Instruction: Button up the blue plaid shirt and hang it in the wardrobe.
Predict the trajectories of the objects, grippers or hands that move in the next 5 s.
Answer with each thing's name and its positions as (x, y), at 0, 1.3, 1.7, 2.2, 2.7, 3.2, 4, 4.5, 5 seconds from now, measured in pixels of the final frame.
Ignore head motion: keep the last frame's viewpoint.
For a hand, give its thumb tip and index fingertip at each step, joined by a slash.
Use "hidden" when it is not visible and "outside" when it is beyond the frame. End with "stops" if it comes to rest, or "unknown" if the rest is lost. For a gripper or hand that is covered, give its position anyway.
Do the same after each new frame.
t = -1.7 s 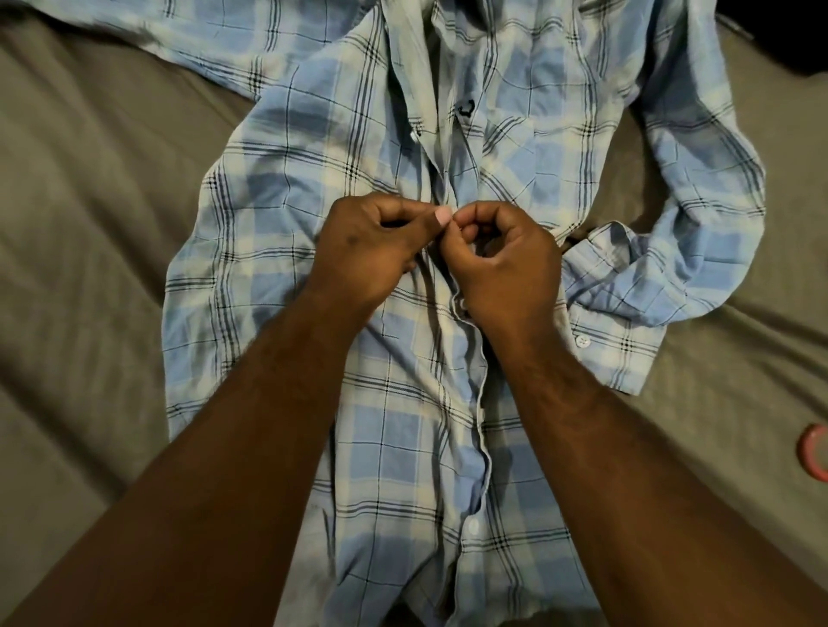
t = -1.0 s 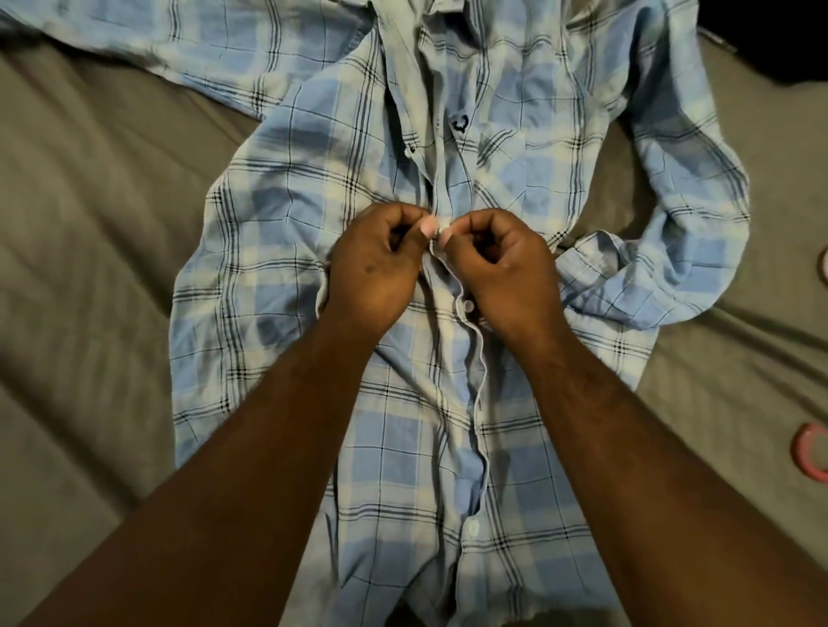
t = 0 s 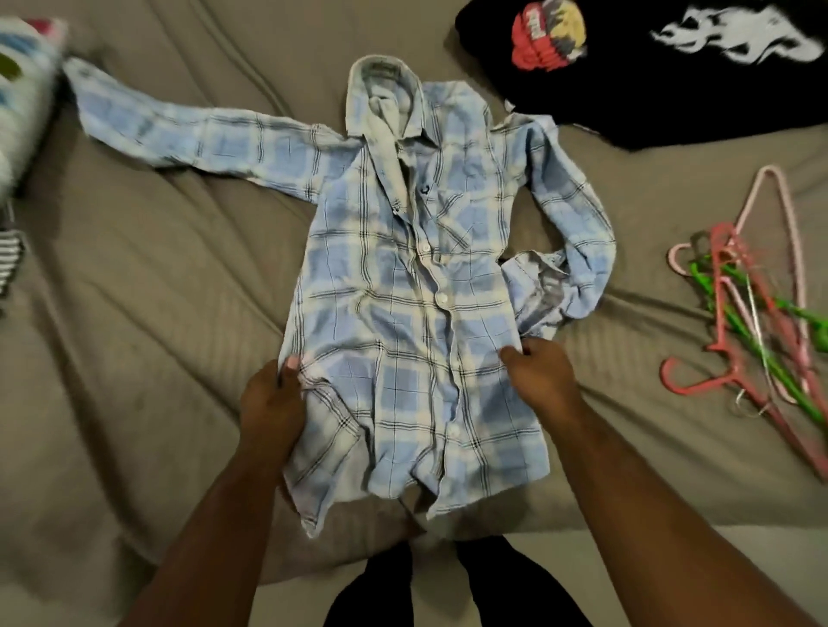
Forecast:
blue plaid shirt: (408, 297) (409, 341) (423, 336) (421, 339) (420, 339) (414, 341) (412, 342) stops
left hand: (289, 354)/(296, 380) (383, 296)/(385, 278) (415, 259)/(407, 257) (413, 262)/(413, 265) (416, 262)/(419, 268) (405, 267)/(408, 270) (400, 267)/(410, 272) (399, 268)/(404, 278) (399, 268)/(403, 275)
right hand: (505, 350)/(505, 366) (411, 266)/(411, 267) (425, 256)/(430, 261) (428, 269)/(430, 266) (428, 270)/(427, 264) (416, 271)/(417, 269) (410, 282)/(412, 267) (413, 272)/(414, 266) (414, 270)/(410, 270)

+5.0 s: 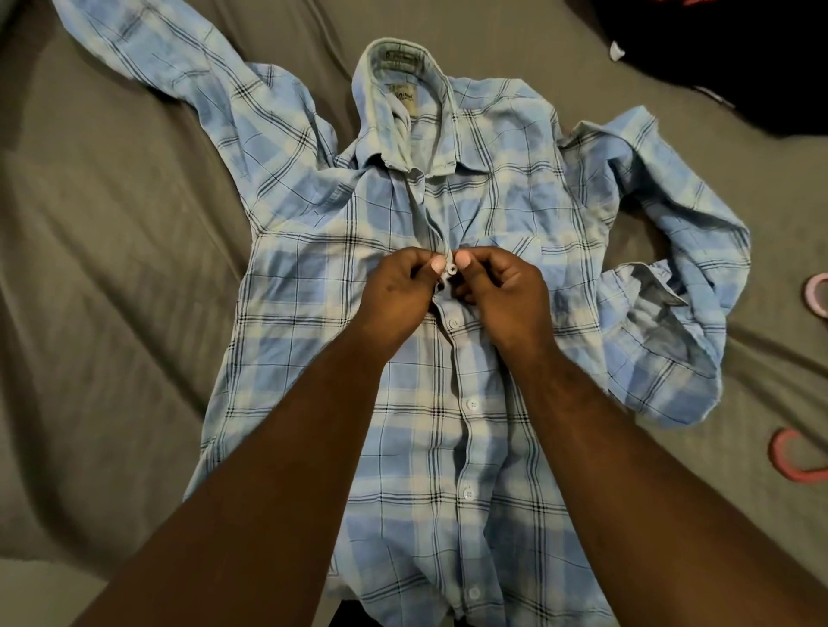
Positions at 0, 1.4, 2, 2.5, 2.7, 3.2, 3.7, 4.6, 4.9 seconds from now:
blue plaid shirt: (437, 356) (507, 314) (507, 314) (507, 314) (507, 314) (443, 335) (424, 318) (439, 305) (432, 309)
thin metal wire hanger: hidden outside outside (704, 198) (570, 170) outside outside (506, 146) (511, 158)
left hand: (439, 253)/(443, 262) (800, 511)/(821, 466) (826, 478)/(807, 457) (636, 229)/(655, 253) (466, 165)/(490, 192) (396, 114)/(379, 106) (291, 54)/(320, 17) (318, 20)/outside (338, 24)/outside
right hand: (460, 259)/(455, 258) outside outside outside (655, 171)/(624, 144) outside outside (550, 120)/(548, 134) (552, 124)/(549, 132)

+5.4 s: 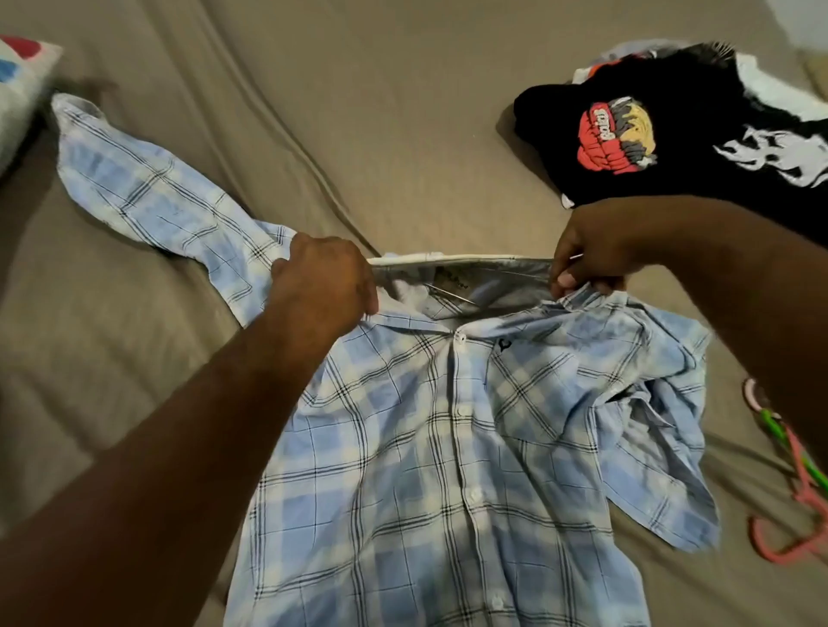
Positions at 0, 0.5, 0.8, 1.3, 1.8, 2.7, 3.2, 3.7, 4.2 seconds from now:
blue plaid shirt: (440, 440) (444, 442) (431, 435) (425, 432) (432, 455) (449, 502) stops
thin metal wire hanger: (485, 291) (464, 268) (418, 233) (425, 243) stops
left hand: (354, 287)/(368, 280) (427, 224)/(458, 228) (279, 243)/(276, 223) (204, 277)/(208, 309) (408, 354)/(381, 337) (436, 389)/(444, 373) (445, 387)/(446, 376) (436, 386)/(447, 385) (445, 379)/(444, 374)
right hand: (562, 281)/(559, 291) (471, 250)/(460, 247) (437, 204)/(434, 188) (549, 293)/(562, 294) (484, 324)/(505, 347) (462, 387)/(461, 389) (464, 387)/(466, 392) (450, 388)/(455, 393) (468, 397)/(473, 384)

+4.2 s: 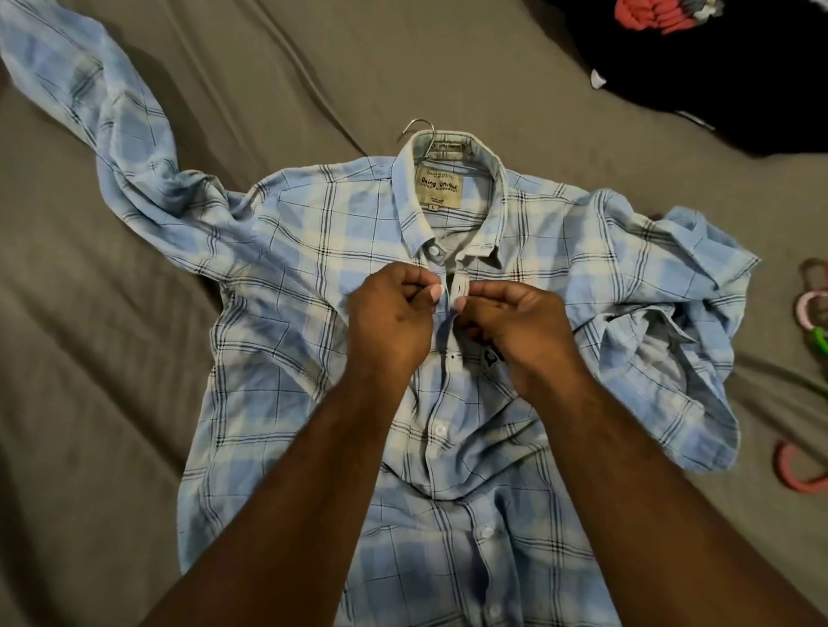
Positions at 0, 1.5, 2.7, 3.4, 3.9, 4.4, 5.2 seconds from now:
right hand: (456, 304)/(465, 292) (439, 298)/(439, 302) (429, 144)/(442, 126) unknown

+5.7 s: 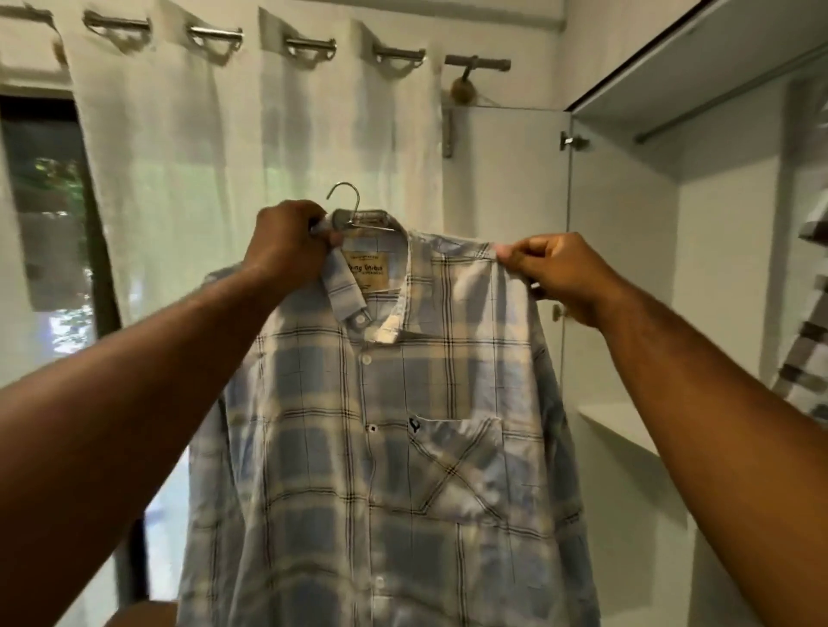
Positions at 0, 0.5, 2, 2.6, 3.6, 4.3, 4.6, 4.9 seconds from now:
blue plaid shirt: (382, 452) (443, 366) (764, 223) outside (812, 207) (753, 235) (754, 237) (693, 245)
thin metal wire hanger: (353, 222) (431, 233) (736, 125) (787, 84) hidden hidden hidden hidden
left hand: (337, 229)/(333, 230) (419, 237)/(416, 241) (700, 171)/(700, 166) (737, 170)/(742, 162) (751, 184)/(758, 175) (729, 206)/(730, 210) (705, 229)/(713, 221) (673, 197)/(680, 195)
right hand: (498, 250)/(497, 261) (531, 238)/(527, 260) (807, 77)/outside (812, 45)/outside (766, 89)/(776, 82) (763, 153)/(778, 147) (752, 140)/(762, 138) (695, 161)/(724, 173)

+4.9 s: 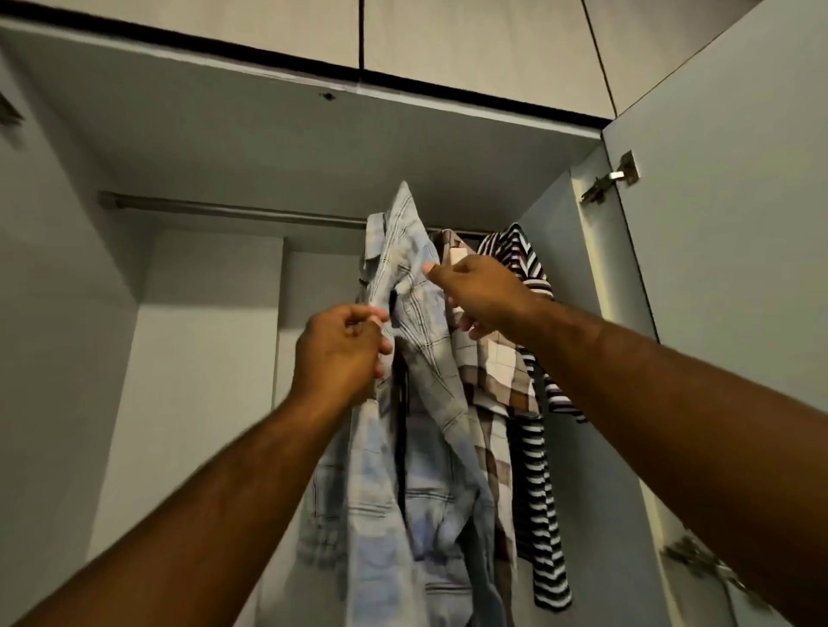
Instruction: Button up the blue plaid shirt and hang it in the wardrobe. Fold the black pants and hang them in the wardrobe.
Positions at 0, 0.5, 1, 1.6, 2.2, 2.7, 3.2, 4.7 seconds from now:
blue plaid shirt: (408, 420) (369, 429) (373, 409) hidden hidden hidden hidden hidden
left hand: (366, 313)/(379, 314) (361, 442)/(365, 444) (449, 550)/(442, 516) unknown
right hand: (426, 262)/(444, 299) (434, 422)/(446, 412) (470, 537)/(477, 530) outside unknown

